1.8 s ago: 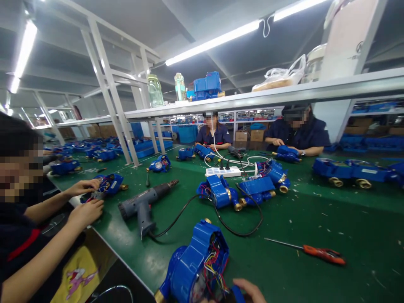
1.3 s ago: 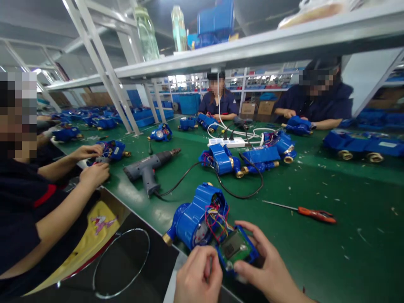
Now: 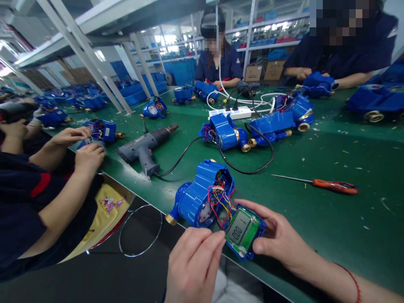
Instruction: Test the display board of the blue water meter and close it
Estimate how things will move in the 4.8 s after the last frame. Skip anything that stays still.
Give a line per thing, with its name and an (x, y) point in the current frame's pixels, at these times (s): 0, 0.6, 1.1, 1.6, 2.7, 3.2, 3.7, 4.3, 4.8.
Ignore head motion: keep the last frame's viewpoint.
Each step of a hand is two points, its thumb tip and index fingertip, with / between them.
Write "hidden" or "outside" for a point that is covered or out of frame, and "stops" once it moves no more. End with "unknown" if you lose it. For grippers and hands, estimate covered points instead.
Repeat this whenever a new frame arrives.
green display board in blue holder: (243, 231) (243, 217) (242, 217) (253, 216) (249, 213) stops
orange-handled screwdriver: (318, 183) (318, 183) (318, 183) (318, 183) (279, 232) (339, 256) (337, 259) (322, 241) (323, 244)
left hand: (217, 239)/(224, 234) (219, 219)/(221, 229) (249, 269)/(222, 204) (274, 246)/(239, 188) (265, 234)/(235, 193) (267, 235)/(234, 190) (267, 235)/(236, 194) stops
right hand: (255, 250)/(234, 204) (240, 232)/(232, 196) (248, 215)/(227, 197) (256, 212)/(241, 189) (310, 242)/(285, 238) (313, 258)/(280, 234) (308, 264)/(275, 241) (287, 243)/(274, 241) (291, 246)/(271, 238)

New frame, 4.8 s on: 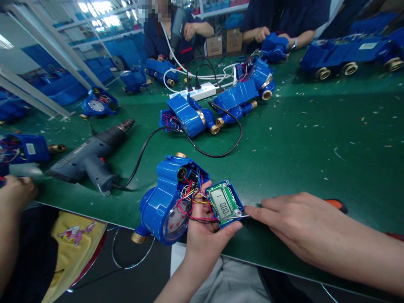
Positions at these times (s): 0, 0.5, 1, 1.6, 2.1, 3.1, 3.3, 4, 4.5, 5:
orange-handled screwdriver: (294, 210) (290, 208) (287, 206) (290, 206) (292, 211) (286, 209) (287, 209) (288, 210) (293, 212) (288, 210)
left hand: (244, 222)/(209, 184) (244, 223)/(207, 184) (232, 214)/(203, 181) (229, 218)/(204, 181) (235, 222)/(204, 176) (235, 222)/(205, 178) (234, 221)/(202, 178) stops
right hand: (267, 221)/(249, 220) (268, 222)/(257, 225) (265, 219)/(260, 225) (272, 218)/(257, 220) (270, 223)/(253, 224) (263, 221)/(256, 227) stops

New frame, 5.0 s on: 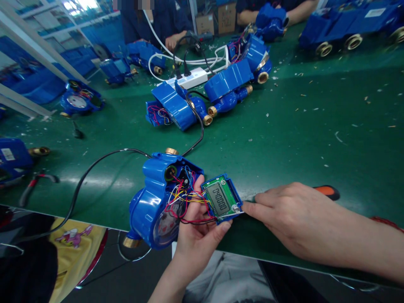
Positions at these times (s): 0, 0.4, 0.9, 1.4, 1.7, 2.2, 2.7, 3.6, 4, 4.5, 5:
green display board in blue holder: (222, 199) (222, 198) (222, 198) (222, 197) (221, 197) (221, 198) (221, 195) (214, 190) (211, 189) (218, 199) (221, 197)
orange-handled screwdriver: (288, 203) (287, 201) (285, 201) (287, 202) (289, 202) (288, 204) (286, 171) (288, 182) stops
left hand: (231, 218)/(195, 172) (231, 219)/(199, 174) (232, 222)/(200, 175) (231, 218)/(194, 174) (229, 216)/(192, 175) (225, 215)/(194, 176) (221, 213)/(193, 175) (240, 228)/(208, 174) (226, 212)/(214, 180) (197, 201)/(208, 180) (191, 202)/(208, 177)
right hand: (266, 220)/(254, 221) (264, 218)/(250, 217) (265, 217)/(248, 217) (262, 216)/(253, 219) (264, 217)/(252, 218) (262, 215)/(251, 219) (274, 178)/(263, 176) (214, 237)/(228, 234) (210, 230)/(214, 224) (223, 181)/(215, 207) (227, 138)/(224, 146)

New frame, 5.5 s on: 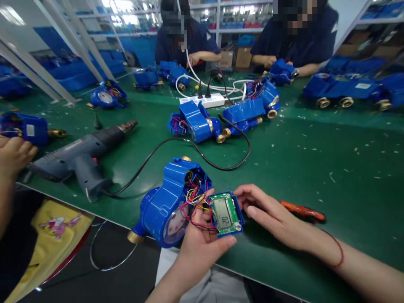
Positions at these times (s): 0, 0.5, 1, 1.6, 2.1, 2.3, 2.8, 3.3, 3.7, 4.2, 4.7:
blue water meter with loose display: (169, 203) (169, 203) (169, 203) (169, 203) (169, 203) (169, 203) (169, 203) (172, 195) (160, 175) (154, 180) (168, 188)
green display board in blue holder: (226, 213) (225, 212) (225, 211) (221, 210) (220, 202) (218, 205) (222, 214) (225, 203) (178, 194) (177, 189) (166, 154)
left hand: (239, 236)/(209, 189) (237, 238)/(213, 190) (237, 234)/(213, 185) (237, 230)/(205, 184) (236, 231)/(222, 214) (236, 232)/(212, 192) (235, 237)/(203, 186) (172, 234)/(167, 203) (151, 184)/(130, 151) (120, 181)/(131, 164) (147, 194)/(146, 171)
right hand: (245, 208)/(233, 195) (242, 236)/(229, 187) (239, 238)/(230, 186) (227, 219)/(242, 222) (223, 216)/(224, 227) (226, 222)/(224, 230) (237, 256)/(228, 187) (233, 228)/(229, 180) (203, 176)/(198, 168) (169, 209)/(190, 171) (175, 164)/(176, 129)

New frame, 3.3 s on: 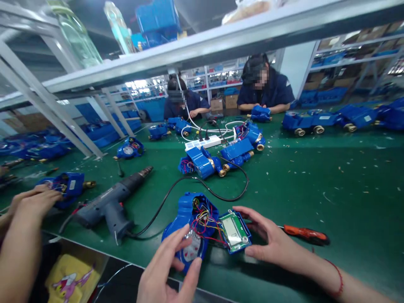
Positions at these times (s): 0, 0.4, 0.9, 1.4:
blue water meter with loose display: (189, 229) (177, 212) (171, 217) (184, 224)
green display board in blue holder: (234, 231) (195, 227) (193, 222) (185, 193)
left hand: (195, 261)/(190, 232) (173, 220)/(157, 193) (153, 218)/(156, 205) (172, 228)/(167, 209)
right hand: (244, 252)/(234, 209) (213, 207)/(208, 201) (190, 239)/(202, 205) (193, 200)/(190, 174)

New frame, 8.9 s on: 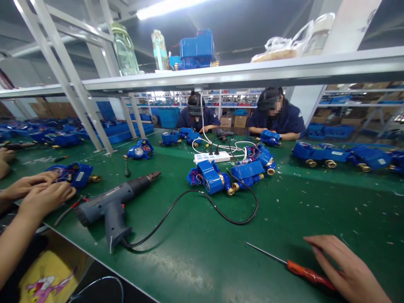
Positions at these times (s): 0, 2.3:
right hand: (315, 251)/(306, 241) (210, 166)/(216, 160)

